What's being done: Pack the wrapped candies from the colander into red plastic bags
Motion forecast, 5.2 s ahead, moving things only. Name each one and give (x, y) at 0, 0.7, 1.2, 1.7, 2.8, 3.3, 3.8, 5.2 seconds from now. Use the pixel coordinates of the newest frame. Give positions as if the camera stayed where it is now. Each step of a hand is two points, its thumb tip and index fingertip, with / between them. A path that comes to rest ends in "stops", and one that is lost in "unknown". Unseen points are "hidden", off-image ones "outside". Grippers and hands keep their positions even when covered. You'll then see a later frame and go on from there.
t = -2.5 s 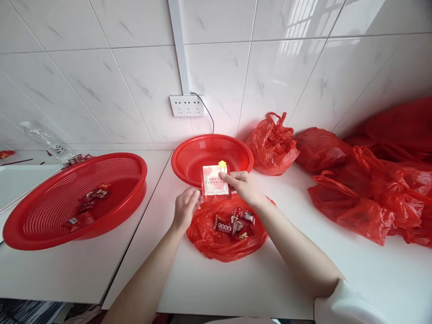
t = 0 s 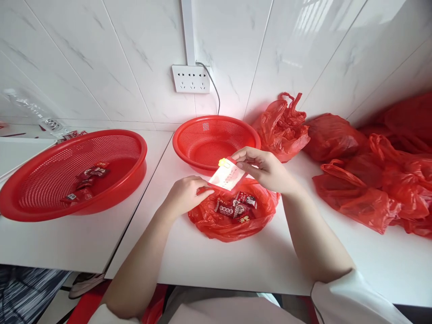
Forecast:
red plastic colander: (216, 144) (216, 144) (216, 144) (216, 146) (34, 195) (82, 184) (78, 175) (78, 175)
red plastic colander: (76, 175) (76, 175) (76, 175) (94, 171) hidden hidden (195, 137) (195, 137)
red plastic bag: (233, 212) (234, 212) (232, 213) (229, 214) (229, 214) (229, 214) (229, 214) (228, 181)
white and pink square packet: (227, 175) (236, 213) hidden hidden hidden hidden hidden hidden
left hand: (212, 190)/(211, 192) (192, 200)/(183, 213) (158, 173)/(133, 158) (153, 184)/(134, 175) unknown
right hand: (239, 167)/(230, 164) (275, 182)/(268, 174) (250, 158)/(245, 153) (213, 158)/(222, 162) (125, 208)/(127, 212) (121, 198)/(119, 201) (217, 177)/(206, 157) (247, 146)/(232, 136)

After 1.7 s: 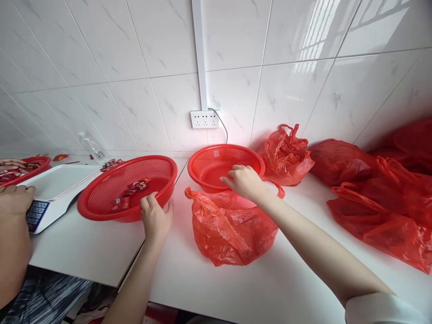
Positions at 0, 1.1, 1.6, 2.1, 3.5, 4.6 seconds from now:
red plastic colander: (225, 168) (102, 199) (122, 197) (122, 190) stops
red plastic colander: (130, 188) hidden hidden (208, 161) stops
red plastic bag: (234, 225) (234, 225) (234, 225) (234, 225) (231, 195) (225, 200)
right hand: (222, 178)/(231, 182) (153, 214)/(153, 218) (147, 210)/(145, 214) (221, 190)/(214, 175) (245, 168)/(233, 160) (235, 173)/(228, 164)

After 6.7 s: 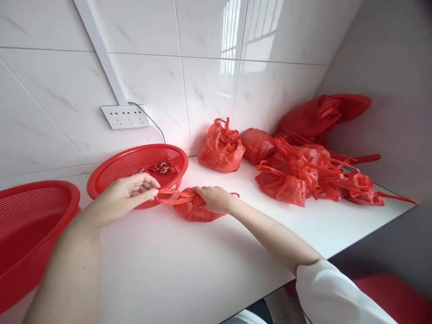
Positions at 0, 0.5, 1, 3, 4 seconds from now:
red plastic bag: (198, 205) (306, 118) (302, 151) hidden hidden
red plastic bag: hidden hidden hidden (152, 231) (166, 227)
right hand: (201, 205)/(194, 191) (315, 125)/(317, 112) unknown

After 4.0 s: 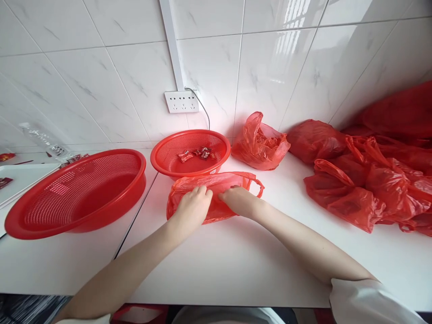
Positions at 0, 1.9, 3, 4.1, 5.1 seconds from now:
red plastic colander: (190, 154) (188, 153) (206, 154) (200, 154) (199, 154)
red plastic bag: (213, 196) (213, 226) stops
red and gold square candy packet: hidden (179, 146) hidden (214, 170) (216, 166)
left hand: (197, 204)/(207, 203) (182, 189)/(187, 186) (194, 199)/(201, 192) (190, 195)/(191, 196) (190, 195)/(191, 196)

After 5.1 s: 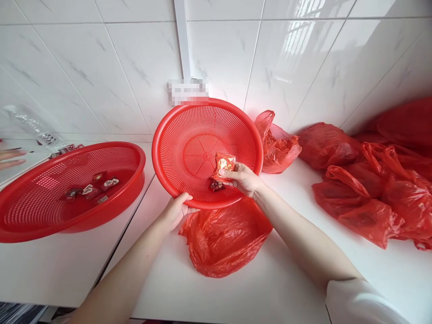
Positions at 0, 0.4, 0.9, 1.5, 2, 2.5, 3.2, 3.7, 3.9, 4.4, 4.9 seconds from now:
red and gold square candy packet: (225, 167) (228, 187) (217, 236) stops
small dark wrapped candy: hidden hidden (215, 186) (216, 178) (248, 241) stops
dark red and white wrapped candy: hidden hidden hidden hidden (222, 184) (217, 199) (214, 188) (235, 229) stops
dark red and white wrapped candy: hidden hidden hidden hidden hidden hidden hidden (214, 188) (214, 188) (216, 197) (215, 189)
right hand: (221, 172)/(219, 166) (224, 188)/(218, 184) (222, 187)/(210, 184) (220, 175)/(216, 178) (231, 199)/(225, 198) (221, 210)/(209, 199) (220, 182)/(213, 187) (230, 210)/(227, 212) (223, 185)/(220, 187) (217, 210)/(207, 198) (219, 191)/(212, 183)

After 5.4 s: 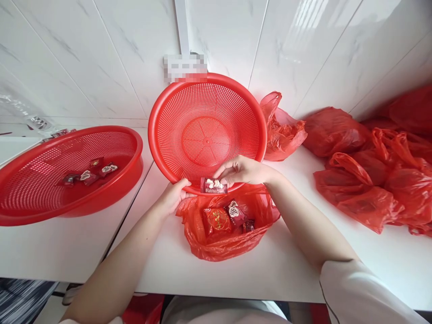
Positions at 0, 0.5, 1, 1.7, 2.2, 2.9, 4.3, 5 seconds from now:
red plastic colander: (69, 175) (69, 175) (69, 175) (69, 175) (69, 175) (69, 175) hidden (195, 142)
red plastic colander: (207, 134) (207, 134) (212, 133) (208, 135) (208, 134) (200, 123) outside (54, 174)
dark red and white wrapped candy: (214, 185) (224, 202) (224, 202) (224, 202) (224, 202) (224, 202) (224, 202) hidden
small red wrapped candy: (224, 171) (224, 171) (221, 173) (221, 158) (225, 174) (232, 234) (232, 234) hidden
left hand: (193, 184)/(196, 185) (193, 184)/(192, 185) (193, 185)/(190, 187) (193, 184)/(196, 185) (193, 184)/(197, 184) (181, 173)/(189, 170) unknown
right hand: (224, 186)/(216, 181) (222, 194)/(226, 196) (222, 183)/(215, 179) (222, 156)/(223, 164) (221, 175)/(228, 181) (240, 162)/(241, 147) (187, 183)/(197, 164) (108, 197)/(109, 165)

